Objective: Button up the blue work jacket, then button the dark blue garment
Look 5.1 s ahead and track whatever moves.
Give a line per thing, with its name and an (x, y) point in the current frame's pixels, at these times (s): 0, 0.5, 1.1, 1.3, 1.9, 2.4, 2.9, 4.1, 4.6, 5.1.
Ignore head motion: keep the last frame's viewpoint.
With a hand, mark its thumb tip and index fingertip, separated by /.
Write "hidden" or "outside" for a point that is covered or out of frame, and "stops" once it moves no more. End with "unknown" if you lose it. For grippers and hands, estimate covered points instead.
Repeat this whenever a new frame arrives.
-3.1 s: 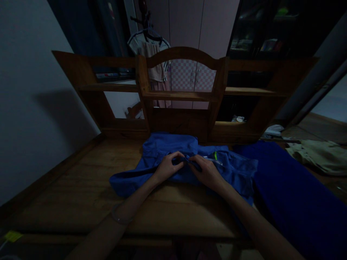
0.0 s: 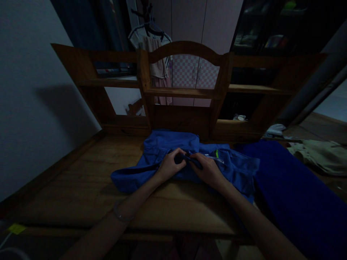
left hand: (185, 161)/(187, 157) (184, 153)/(185, 152) (184, 158)/(183, 149) (178, 156)/(180, 149) (178, 155)/(185, 155) (178, 155)/(184, 153) (177, 154)/(182, 150) (182, 152)/(185, 152) stops
right hand: (192, 163)/(189, 159) (189, 163)/(191, 157) (191, 163)/(194, 168) (192, 162)/(196, 170) (191, 162)/(196, 169) (191, 161)/(195, 169) (191, 161)/(194, 169) stops

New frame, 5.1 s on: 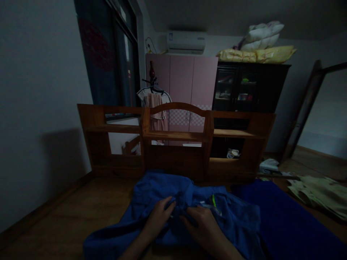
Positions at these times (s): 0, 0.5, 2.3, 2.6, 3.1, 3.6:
blue work jacket: (177, 217) (177, 223) hidden hidden hidden outside
left hand: (175, 203)/(176, 198) (179, 203)/(181, 202) (143, 211)/(140, 207) (130, 163)/(132, 157) unknown

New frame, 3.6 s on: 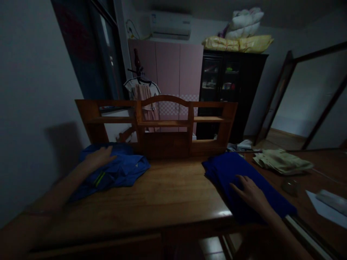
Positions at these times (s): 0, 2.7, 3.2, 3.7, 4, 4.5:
dark blue garment: (246, 185) (135, 180) (147, 161) (166, 178) (166, 181) (166, 181)
left hand: (124, 155)/(119, 149) (115, 114)/(121, 105) unknown
right hand: (233, 184)/(236, 176) (164, 195)/(166, 165) (201, 163)/(198, 159) (209, 171)/(207, 169) (192, 172)/(188, 161) (188, 175)/(175, 166)

